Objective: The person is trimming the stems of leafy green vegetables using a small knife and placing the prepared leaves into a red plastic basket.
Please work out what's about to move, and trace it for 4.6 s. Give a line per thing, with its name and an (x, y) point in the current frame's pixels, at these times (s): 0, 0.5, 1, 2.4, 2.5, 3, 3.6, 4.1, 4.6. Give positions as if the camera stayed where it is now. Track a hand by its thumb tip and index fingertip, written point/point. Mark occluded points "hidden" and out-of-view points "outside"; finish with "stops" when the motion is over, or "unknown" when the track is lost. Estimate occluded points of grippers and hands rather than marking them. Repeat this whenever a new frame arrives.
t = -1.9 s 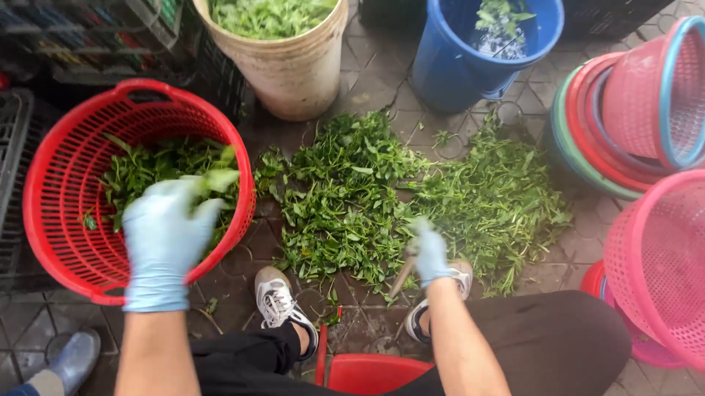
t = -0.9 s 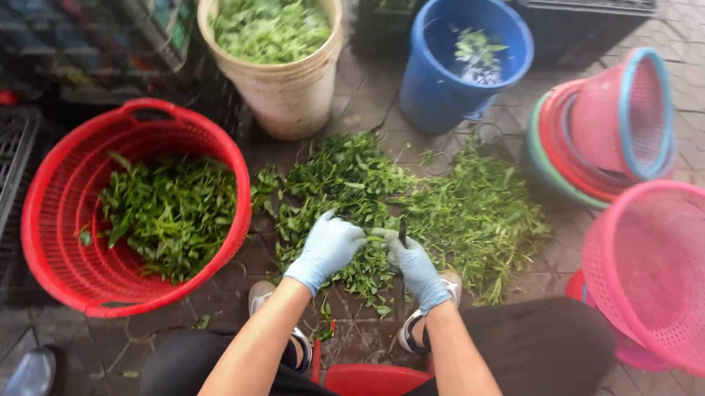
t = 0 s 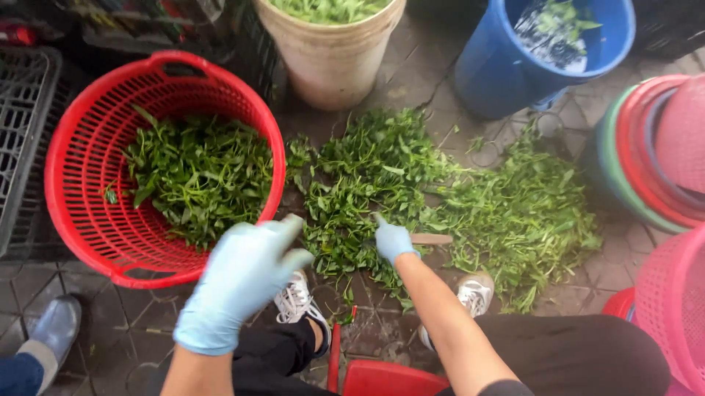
small knife: (416, 239) (441, 256) (450, 268) (436, 279) (425, 277) (421, 259) (420, 278) (429, 269) (432, 262)
left hand: (306, 255)/(298, 224) (361, 270)/(359, 231) (353, 244)/(350, 215) (253, 208)/(257, 198) (209, 198)/(208, 187) (327, 213)/(316, 201) (405, 234)/(405, 233) (372, 241)/(366, 231) (258, 200)/(242, 174)
right hand: (383, 243)/(380, 236) (396, 246)/(395, 235) (393, 241)/(393, 244) (448, 237)/(437, 239) (427, 237)/(429, 229) (406, 225)/(408, 225) (406, 244)/(408, 240) (473, 205)/(441, 208) (424, 256)/(423, 254)

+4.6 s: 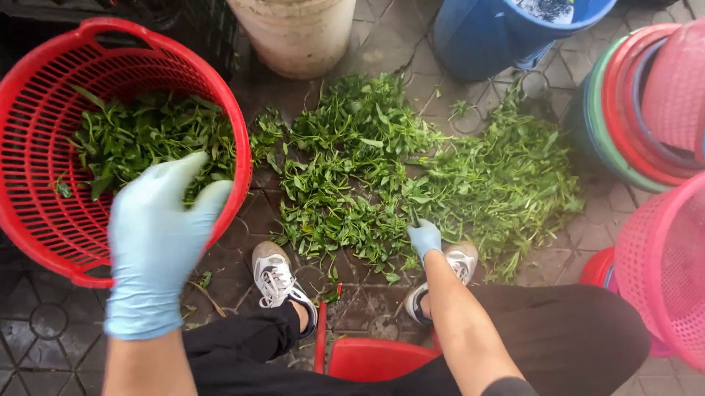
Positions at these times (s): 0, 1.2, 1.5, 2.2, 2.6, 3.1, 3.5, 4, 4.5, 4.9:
small knife: (420, 232) (430, 247) (423, 276) (418, 272) (384, 263) (356, 256) hidden hidden hidden hidden
pile of dark leafy greens: (347, 176) (347, 176) (347, 176) (347, 176) (347, 176) (347, 176) (347, 176) (347, 176) (346, 140) (333, 135)
leafy green sprig: hidden (398, 212) (387, 216) (395, 213) (273, 174) hidden hidden hidden hidden hidden
left hand: (221, 184)/(200, 155) (392, 223)/(393, 222) (386, 224)/(387, 225) (386, 232)/(389, 233) (263, 197)/(259, 185) (260, 241)/(239, 195) (284, 225)/(258, 211) (308, 198)/(314, 183) (297, 253)/(279, 201) (299, 273)/(278, 220)
right hand: (411, 227)/(411, 225) (410, 204)/(413, 199) (400, 216)/(395, 201) (432, 203)/(414, 200) (451, 207)/(478, 208) (306, 260)/(312, 224) (295, 203)/(279, 188) (346, 110)/(346, 92) (423, 120)/(439, 116) (354, 133)/(362, 116)

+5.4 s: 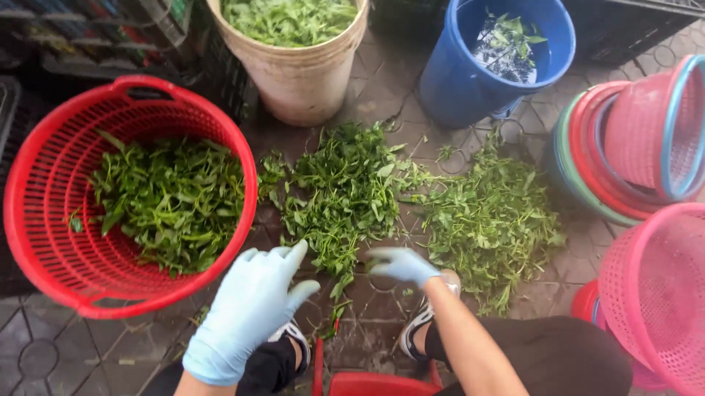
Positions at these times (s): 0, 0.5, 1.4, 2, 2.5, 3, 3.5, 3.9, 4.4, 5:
small knife: (424, 273) (415, 266) (394, 251) (373, 310) (378, 285) (378, 282) (392, 300) (396, 284) (361, 264) (382, 292)
leafy green sprig: hidden hidden (355, 272) (357, 282) (153, 209) hidden hidden hidden hidden hidden
leafy green sprig: hidden hidden hidden hidden (337, 260) (348, 270) (358, 253) (338, 290) hidden hidden
left hand: (314, 286)/(302, 244) (305, 291)/(290, 245) (350, 265)/(346, 259) (354, 264)/(353, 263) (237, 228)/(210, 202) (338, 259)/(334, 255) (342, 257)/(340, 257) (339, 282)/(334, 282) (268, 270)/(248, 241) (344, 278)/(326, 272)
right hand: (371, 269)/(363, 253) (337, 222)/(345, 211) (371, 235)/(376, 231) (373, 239)/(370, 239) (339, 275)/(340, 271) (357, 263)/(357, 269) (380, 257)/(371, 245) (413, 236)/(405, 234) (349, 258)/(353, 254) (367, 263)/(360, 262)

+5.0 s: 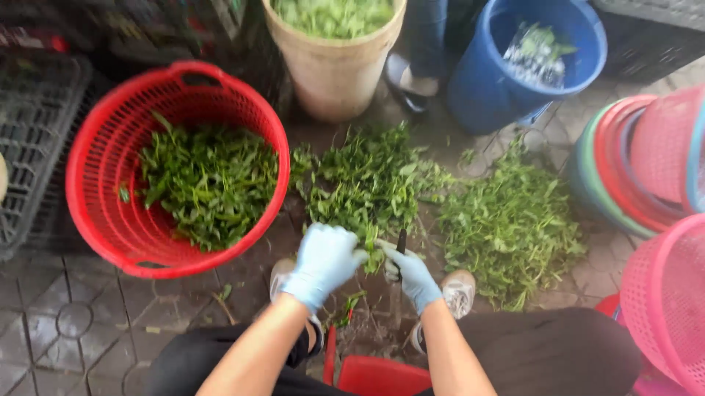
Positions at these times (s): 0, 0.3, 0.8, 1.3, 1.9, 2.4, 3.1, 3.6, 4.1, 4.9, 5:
small knife: (398, 275) (417, 272) (407, 279) (398, 304) (399, 281) (409, 293) (411, 249) (422, 241) (420, 220) (397, 254) (408, 247)
leafy green sprig: (371, 251) (384, 234) (400, 243) hidden hidden hidden hidden hidden hidden hidden hidden
leafy green sprig: hidden hidden hidden hidden (363, 242) (387, 248) hidden hidden hidden hidden hidden
left hand: (363, 256)/(347, 249) (378, 241)/(373, 240) (393, 271)/(393, 270) (244, 194)/(214, 168) (352, 224)/(347, 224) (378, 240)/(371, 250) (269, 161)/(241, 154) (368, 203)/(353, 177) (365, 183)/(367, 175) (357, 198)/(355, 202) (314, 183)/(309, 183)
right hand: (385, 247)/(378, 246) (428, 238)/(397, 239) (424, 235)/(418, 226) (390, 255)/(393, 251) (376, 254)/(375, 248) (405, 242)/(390, 234) (413, 204)/(416, 205) (413, 199)/(416, 205) (402, 201)/(402, 204) (421, 193)/(407, 199) (435, 195)/(421, 208)

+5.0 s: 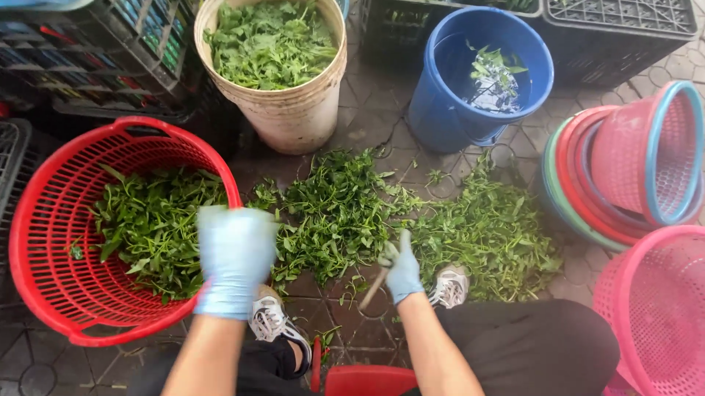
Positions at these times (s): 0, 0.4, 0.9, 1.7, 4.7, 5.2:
small knife: (378, 282) (383, 263) (385, 258) hidden (351, 244) (371, 249)
leafy green sprig: hidden hidden (360, 226) (314, 210) hidden hidden
left hand: (270, 230)/(263, 231) (258, 257)/(244, 237) (343, 229)/(331, 239) (307, 199)/(306, 206) unknown
right hand: (400, 227)/(390, 238) (369, 219)/(386, 224) (360, 240)/(361, 234) (369, 258)/(358, 233) (335, 239)/(340, 234) (349, 231)/(354, 219)

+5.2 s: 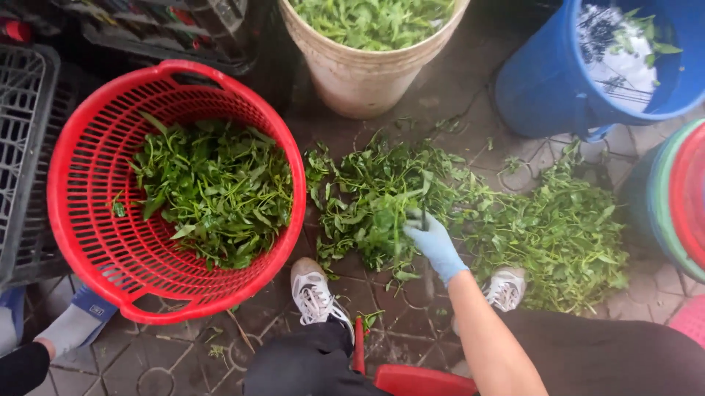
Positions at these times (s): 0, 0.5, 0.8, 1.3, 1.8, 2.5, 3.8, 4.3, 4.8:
small knife: (426, 253) (440, 264) (442, 288) (480, 282) (481, 306) hidden hidden (440, 273) hidden
leafy green sprig: (390, 220) (398, 225) (415, 226) (469, 214) (411, 222) (200, 200) hidden hidden hidden
right hand: (404, 230)/(409, 214) (420, 233)/(417, 217) (437, 238)/(436, 223) (485, 232)/(490, 222) (524, 249)/(479, 228) (403, 261)/(400, 260) (435, 253)/(434, 225) (431, 261)/(433, 228) (386, 232)/(391, 229)

